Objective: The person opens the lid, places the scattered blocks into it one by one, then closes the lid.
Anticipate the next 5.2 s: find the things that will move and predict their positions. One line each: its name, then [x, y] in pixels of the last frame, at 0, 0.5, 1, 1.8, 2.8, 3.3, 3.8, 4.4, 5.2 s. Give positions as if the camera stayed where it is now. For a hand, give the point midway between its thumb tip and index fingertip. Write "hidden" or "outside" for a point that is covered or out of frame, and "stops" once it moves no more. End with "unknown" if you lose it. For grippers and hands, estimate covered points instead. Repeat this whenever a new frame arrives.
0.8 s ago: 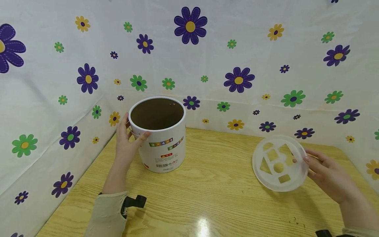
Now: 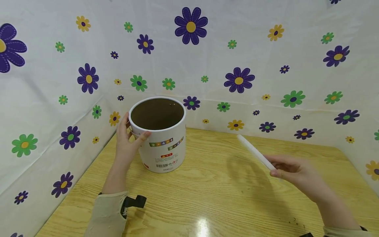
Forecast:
white plastic lid with shape cutouts: [257, 153] [239, 148] [222, 133] [178, 114] [158, 112] stops
right hand: [267, 163] [250, 163] [230, 152] [188, 130] [166, 127] [167, 122] [177, 113] [178, 115] [185, 120]

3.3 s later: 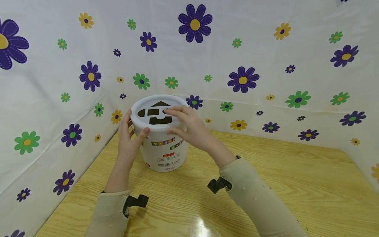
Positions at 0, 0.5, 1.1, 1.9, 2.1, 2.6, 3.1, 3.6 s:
white plastic lid with shape cutouts: [160, 112] [160, 113] [160, 113] [159, 113] [159, 113] [159, 113] [176, 112] hidden
white toy block bucket: [162, 139] [162, 139] [162, 139] [162, 139] [162, 139] [163, 139] [179, 140] hidden
left hand: [142, 118] [142, 119] [143, 119] [138, 126] [142, 130] [147, 133] [162, 132] unknown
right hand: [169, 121] [180, 113] [181, 115] [188, 120] [185, 126] [182, 129] [197, 130] unknown

